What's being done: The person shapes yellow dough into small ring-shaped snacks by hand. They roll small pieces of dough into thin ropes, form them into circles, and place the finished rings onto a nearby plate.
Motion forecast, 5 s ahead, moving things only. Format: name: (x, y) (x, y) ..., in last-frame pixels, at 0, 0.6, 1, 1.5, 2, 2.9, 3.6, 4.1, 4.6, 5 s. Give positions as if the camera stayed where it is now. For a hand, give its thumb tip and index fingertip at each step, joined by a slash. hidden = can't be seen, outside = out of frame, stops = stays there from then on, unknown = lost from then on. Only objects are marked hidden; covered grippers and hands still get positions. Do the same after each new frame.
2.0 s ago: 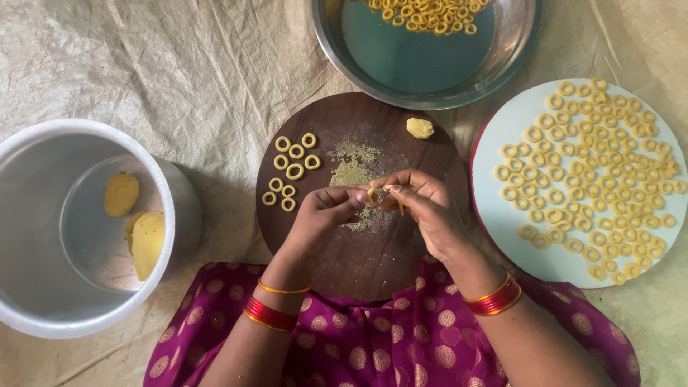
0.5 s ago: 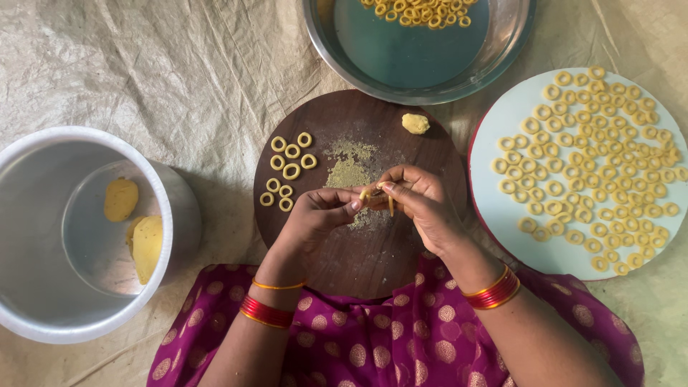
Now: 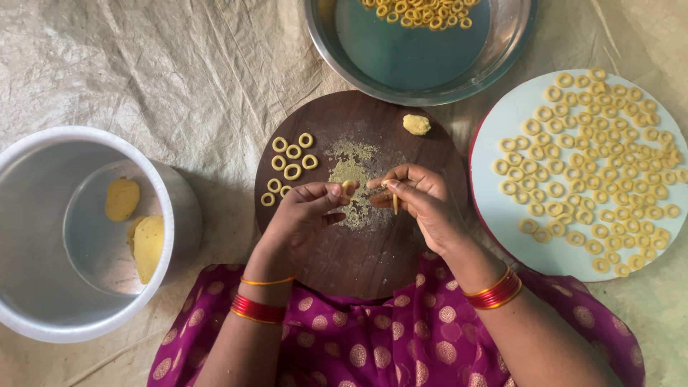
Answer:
small yellow dough ring: (349, 187) (296, 188) (303, 187) stops
thin curved yellow dough strand: (394, 199) (398, 200) (397, 202) (383, 204) (371, 193) (373, 190) (363, 191) (368, 194) (372, 204) (374, 208)
left hand: (338, 188)/(347, 191) (299, 189)/(296, 187) (300, 189)/(299, 190) (360, 199)/(360, 179) (361, 202)/(362, 197) (358, 193)/(366, 196) (360, 192)/(362, 197) (363, 200)/(370, 204) (366, 209)/(367, 214) (362, 202)/(369, 211)
right hand: (392, 181)/(384, 183) (394, 181)/(387, 181) (393, 181)/(387, 182) (387, 182)/(372, 191) (384, 193)/(380, 185) (382, 192)/(384, 181) (373, 202)/(380, 179) (372, 203)/(378, 176) (385, 193)/(373, 189) (378, 205)/(373, 199)

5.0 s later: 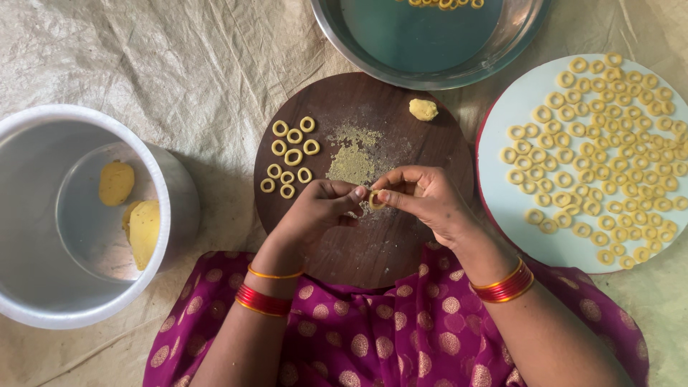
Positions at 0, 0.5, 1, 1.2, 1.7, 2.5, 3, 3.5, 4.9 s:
thin curved yellow dough strand: (376, 199) (374, 195) (375, 191) (377, 190) (375, 190) (378, 193) (370, 191) (379, 187) (264, 161)
left hand: (363, 192)/(371, 201) (369, 194)/(369, 195) (370, 195)/(370, 196) (367, 194)/(371, 195) (369, 200)/(371, 195) (365, 205)/(371, 190) (365, 189)/(367, 187) (365, 183)/(369, 183) (252, 164)/(247, 155)
right hand: (381, 196)/(375, 189) (384, 182)/(375, 183) (383, 195)/(377, 183) (384, 193)/(379, 180) (383, 193)/(376, 181) (384, 191)/(377, 180) (380, 192)/(375, 178) (384, 187)/(379, 173) (397, 175)/(393, 158)

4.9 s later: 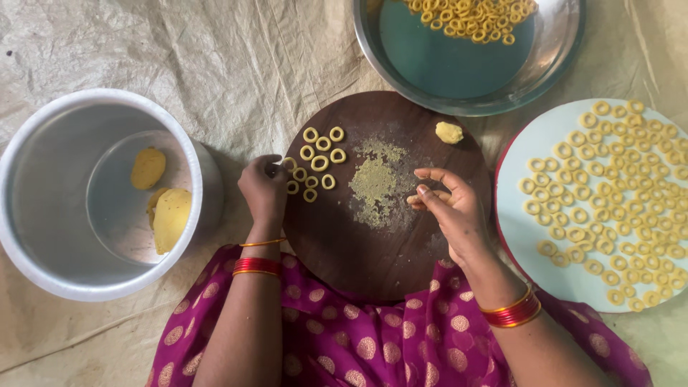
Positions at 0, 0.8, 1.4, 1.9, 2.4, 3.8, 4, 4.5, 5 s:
thin curved yellow dough strand: (288, 164) (290, 162) (289, 166) (280, 196) stops
small lump of yellow dough: (448, 133) (448, 133) (448, 133) (448, 133) (448, 133) (442, 179) (403, 218) (394, 224) (384, 230)
round dark wooden board: (387, 197) (387, 197) (387, 197) (384, 217) (377, 247) (365, 230) stops
left hand: (280, 165)/(277, 156) (279, 164)/(281, 154) (274, 170)/(279, 153) (286, 225)/(283, 221) (278, 244)/(273, 239) (279, 236)/(274, 233) (276, 229)/(268, 231) (277, 209)/(269, 214) (285, 204)/(272, 203)
right hand: (421, 189)/(418, 173) (420, 188)/(416, 176) (428, 197)/(426, 187) (468, 249)/(484, 253) (453, 268)/(475, 261) (423, 198)/(431, 174) (394, 234)/(392, 215) (323, 166)/(346, 119) (320, 136)/(353, 92)

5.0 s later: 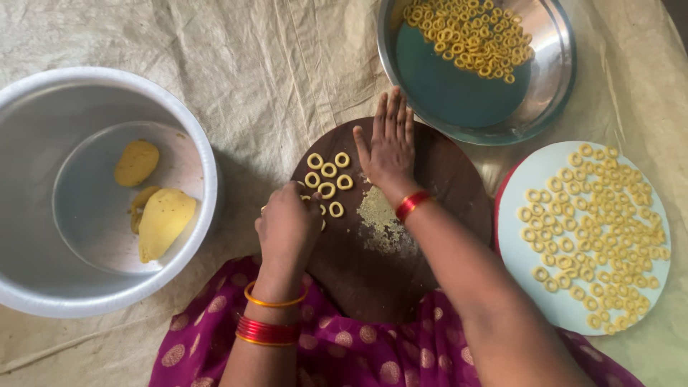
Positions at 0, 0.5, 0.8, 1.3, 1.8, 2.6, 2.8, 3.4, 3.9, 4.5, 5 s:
small lump of yellow dough: (391, 229) (384, 234) (383, 235) (399, 222) (411, 228) (435, 171) (439, 175) (446, 159) stops
left hand: (318, 195)/(300, 194) (326, 196)/(313, 195) (380, 223)/(368, 210) (403, 229)/(404, 220) (405, 230)/(407, 223) (361, 206)/(361, 200) (299, 199)/(297, 195) (288, 223)/(287, 237) (307, 195)/(293, 196) (389, 233)/(375, 218) (294, 229)/(288, 225)
right hand: (352, 133)/(384, 96) (395, 238)/(394, 214) (382, 243)/(381, 223) (421, 233)/(417, 215) (419, 237)/(416, 222) (443, 191)/(434, 170) (465, 189)/(448, 178) (484, 194)/(482, 184) (488, 175)/(489, 165) (395, 250)/(385, 225) (379, 229)/(393, 190)

